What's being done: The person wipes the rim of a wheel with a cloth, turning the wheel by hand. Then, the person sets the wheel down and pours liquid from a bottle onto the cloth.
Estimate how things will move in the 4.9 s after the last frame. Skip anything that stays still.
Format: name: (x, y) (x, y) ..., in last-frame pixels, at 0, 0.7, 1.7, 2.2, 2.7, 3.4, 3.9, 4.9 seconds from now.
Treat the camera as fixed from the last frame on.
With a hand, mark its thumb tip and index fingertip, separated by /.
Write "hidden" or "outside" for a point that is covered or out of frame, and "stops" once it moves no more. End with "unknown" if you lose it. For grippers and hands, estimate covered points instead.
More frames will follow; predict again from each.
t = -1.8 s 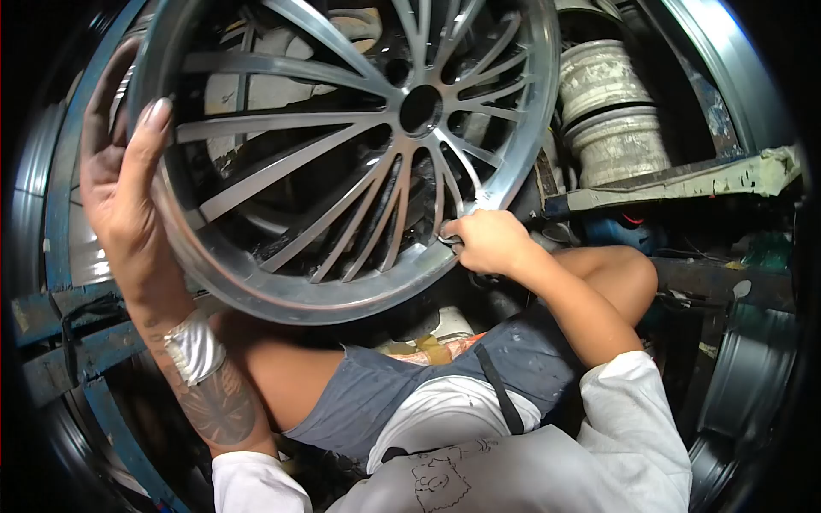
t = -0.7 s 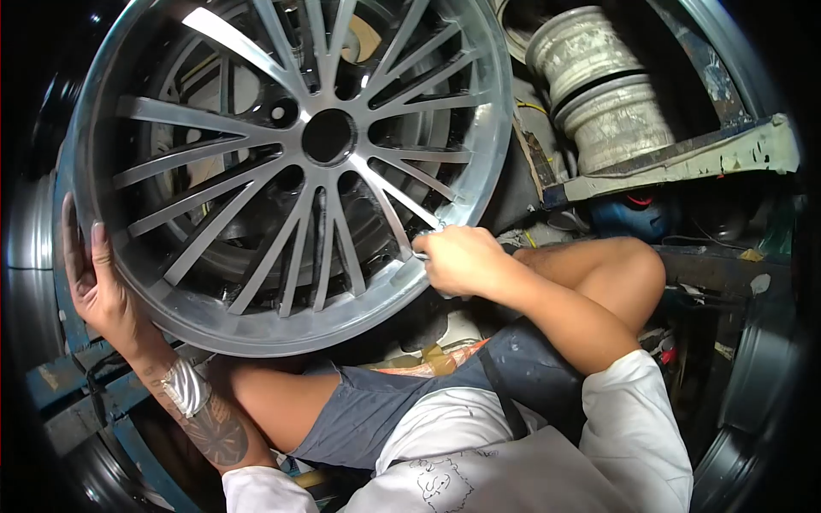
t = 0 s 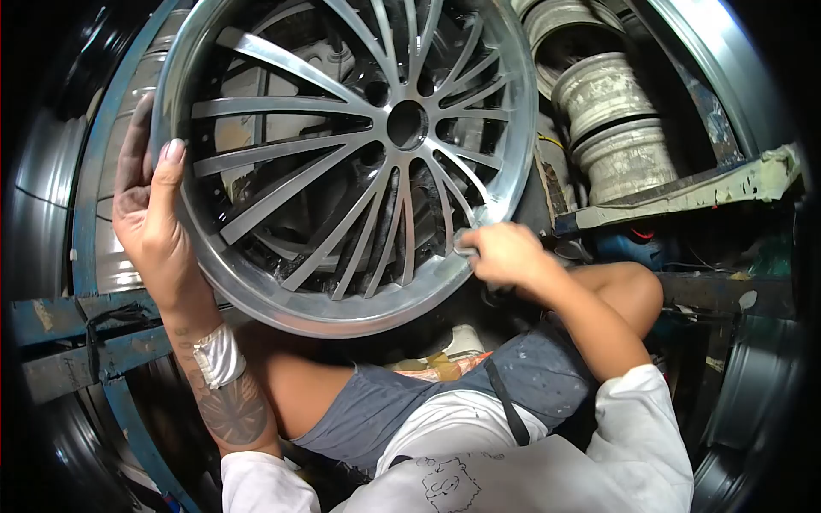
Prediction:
silver multi-spoke alloy wheel: (372, 135) (345, 154) (333, 176) (304, 178) (304, 175) (333, 146) (337, 153) (308, 164)
small grey-white cloth: (464, 246) (462, 252) (464, 261) (472, 254) (472, 252) (467, 258) (469, 262) (485, 248)
left hand: (173, 139)/(155, 101) (175, 166)/(149, 116) (184, 156)/(172, 114) (194, 123)/(172, 52) (196, 107)/(168, 66) (194, 128)/(179, 75) (193, 127)/(168, 76) (198, 134)/(179, 80)
right hand: (484, 259)/(466, 244) (475, 261)/(462, 245) (469, 268)/(468, 252) (474, 257)/(476, 241) (474, 250)/(475, 238) (473, 266)/(469, 249) (472, 267)/(470, 253) (483, 253)/(490, 236)

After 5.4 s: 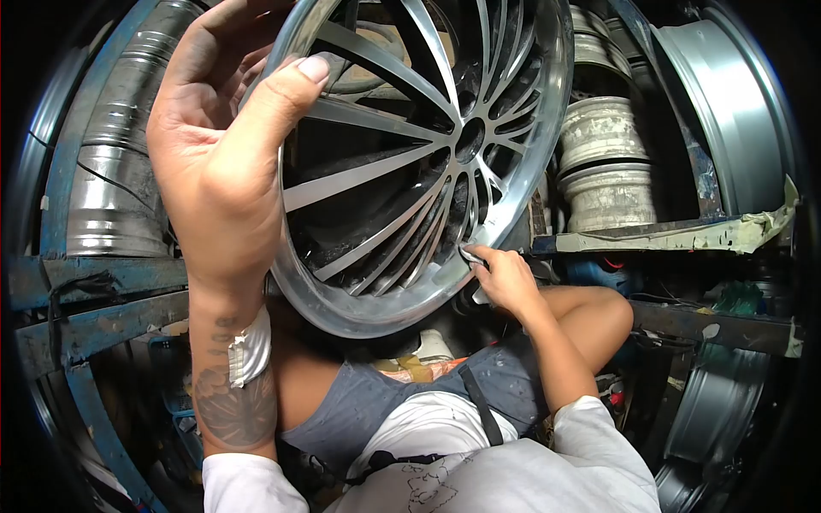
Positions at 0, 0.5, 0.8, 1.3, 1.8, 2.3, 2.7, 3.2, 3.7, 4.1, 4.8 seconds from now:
silver multi-spoke alloy wheel: (436, 145) (443, 138) (443, 139) (457, 143) (462, 148) (425, 148) (425, 149) (439, 159) (457, 159) (451, 156) (429, 151)
small grey-white cloth: (473, 262) (466, 266) (478, 262) (482, 264) (477, 265) (476, 265) (472, 265) (478, 264) (475, 271) (448, 275) (452, 283)
left hand: (296, 61)/outside (270, 63)/(262, 4) (250, 78)/(253, 23) (270, 60)/(270, 4) (278, 63)/(272, 3) (229, 62)/(226, 15) (240, 58)/(231, 12) (227, 82)/(254, 52) (264, 60)/(252, 14) (261, 64)/(255, 12) (222, 60)/(253, 29)
right hand: (477, 267)/(471, 249) (469, 267)/(465, 252) (475, 260)/(471, 247) (476, 259)/(470, 249) (474, 264)/(470, 250) (473, 267)/(469, 253) (468, 266)/(466, 253) (475, 263)/(470, 250) (473, 268)/(467, 257) (455, 290)/(451, 274) (463, 294)/(458, 278)

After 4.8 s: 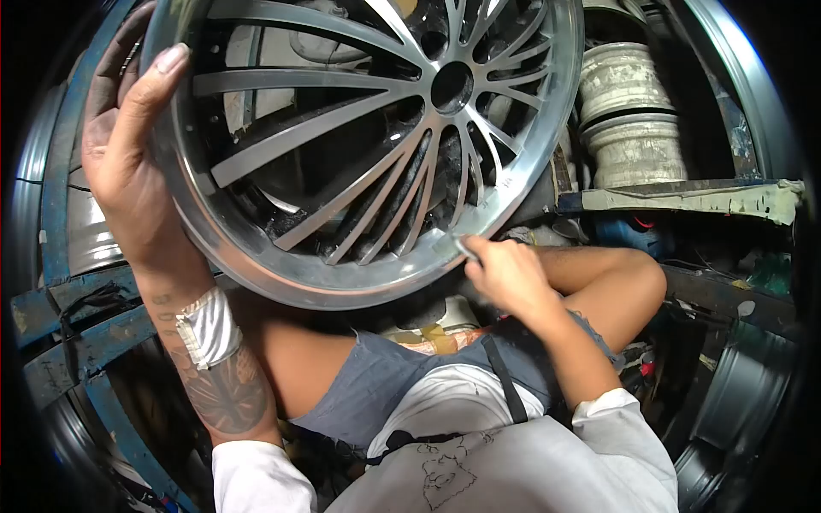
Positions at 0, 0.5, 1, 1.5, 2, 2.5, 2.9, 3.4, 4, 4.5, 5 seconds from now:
silver multi-spoke alloy wheel: (400, 105) (398, 110) (414, 113) (407, 121) (398, 121) (401, 115) (401, 110) (403, 109) (401, 105) (390, 111) (399, 96)
small grey-white cloth: (466, 250) (458, 254) (448, 263) (464, 258) (462, 259) (492, 232) (473, 260) (479, 245) (478, 228) (470, 230) (471, 235)
left hand: (146, 70)/(176, 29) (151, 75)/(163, 32) (151, 75)/(166, 21) (162, 81)/(170, 29) (147, 107)/(159, 56) (145, 97)/(175, 46) (139, 101)/(170, 51) (137, 95)/(163, 50) (151, 60)/(150, 16) (158, 50)/(141, 10) (147, 64)/(146, 18)
right hand: (478, 262)/(472, 243) (468, 267)/(463, 253) (460, 273)/(454, 253) (476, 275)/(464, 251) (467, 268)/(458, 247) (492, 244)/(485, 224) (476, 262)/(467, 241) (478, 249)/(474, 231) (478, 239)/(475, 220) (472, 240)/(470, 222) (471, 242)/(466, 224)

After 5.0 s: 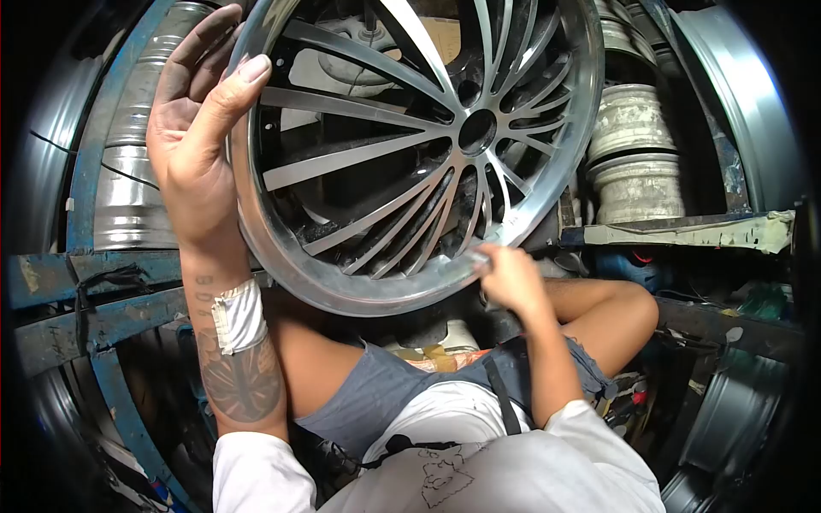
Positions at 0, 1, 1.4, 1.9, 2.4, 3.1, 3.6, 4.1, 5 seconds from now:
silver multi-spoke alloy wheel: (439, 136) (394, 138) (375, 146) (442, 145) (430, 134) (406, 147) (381, 163) (436, 146) (532, 127)
small grey-white cloth: (480, 260) (468, 264) (451, 272) (476, 275) (500, 258) (494, 264) (495, 266) (501, 257) hidden
left hand: (226, 66)/(222, 19) (159, 133)/(168, 96) (143, 141)/(149, 103) (215, 91)/(180, 31) (247, 51)/outside (242, 83)/(234, 35) (261, 75)/(254, 3) (263, 79)/(257, 27) (324, 30)/outside
right hand: (479, 267)/(476, 250) (478, 274)/(467, 260) (461, 287)/(448, 272) (474, 277)/(465, 262) (498, 261)/(494, 245) (485, 261)/(483, 250) (492, 258)/(494, 249) (497, 251)/(494, 241) unknown

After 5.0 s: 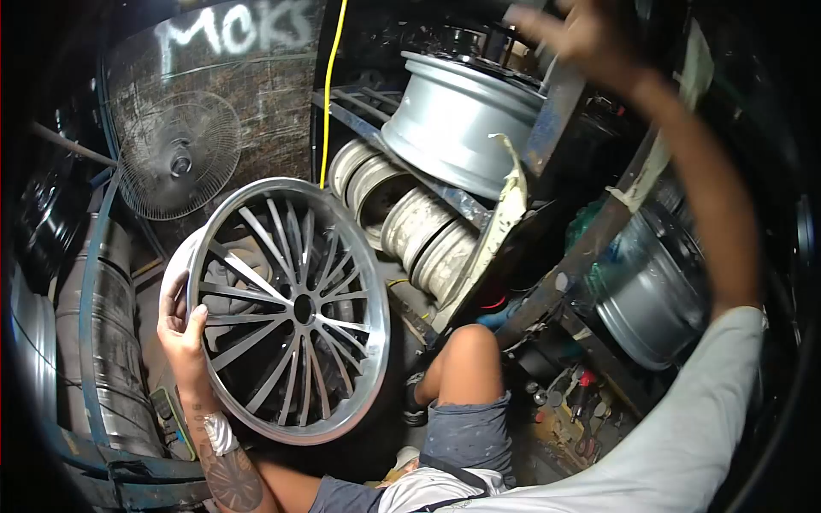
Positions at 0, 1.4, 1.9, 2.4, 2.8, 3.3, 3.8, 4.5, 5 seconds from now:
silver multi-spoke alloy wheel: (289, 309) (284, 290) (270, 284) (262, 277) (263, 276) (251, 276) (294, 292) hidden hidden
small grey-white cloth: (529, 23) hidden hidden hidden hidden hidden hidden (589, 338) (452, 391)
left hand: (199, 309)/(183, 273) (197, 332)/(197, 331) (199, 335)/(200, 334) (209, 336)/(208, 338) (208, 340)/(206, 345) (213, 338)/(214, 339) (200, 322)/(203, 321) unknown
right hand: (510, 21)/outside (610, 163)/(618, 157) (594, 198)/(601, 192) (592, 211)/(598, 205) (594, 221)/(600, 214) (612, 224)/(619, 217) unknown

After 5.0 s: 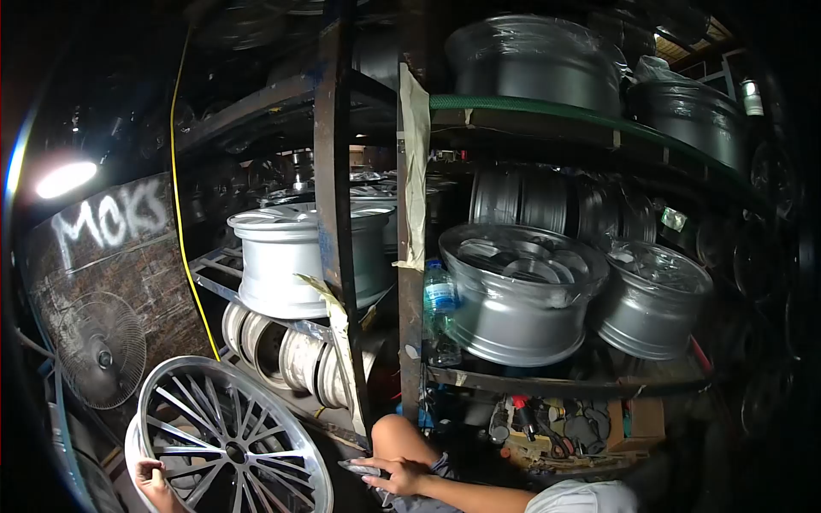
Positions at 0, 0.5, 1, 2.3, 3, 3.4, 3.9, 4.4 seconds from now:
silver multi-spoke alloy wheel: hidden (225, 450) (226, 463) (210, 476) (210, 472) (210, 471) (209, 471) (225, 469)
small grey-white cloth: (368, 472) (348, 491) (303, 466) (316, 500) (319, 498) (321, 501) (318, 496) (335, 500)
right hand: (366, 479)/(354, 462) (350, 496)/(334, 481) (295, 465)/(284, 450) (313, 501)/(309, 498) (316, 501)/(314, 496) (315, 497)/(313, 492) stops

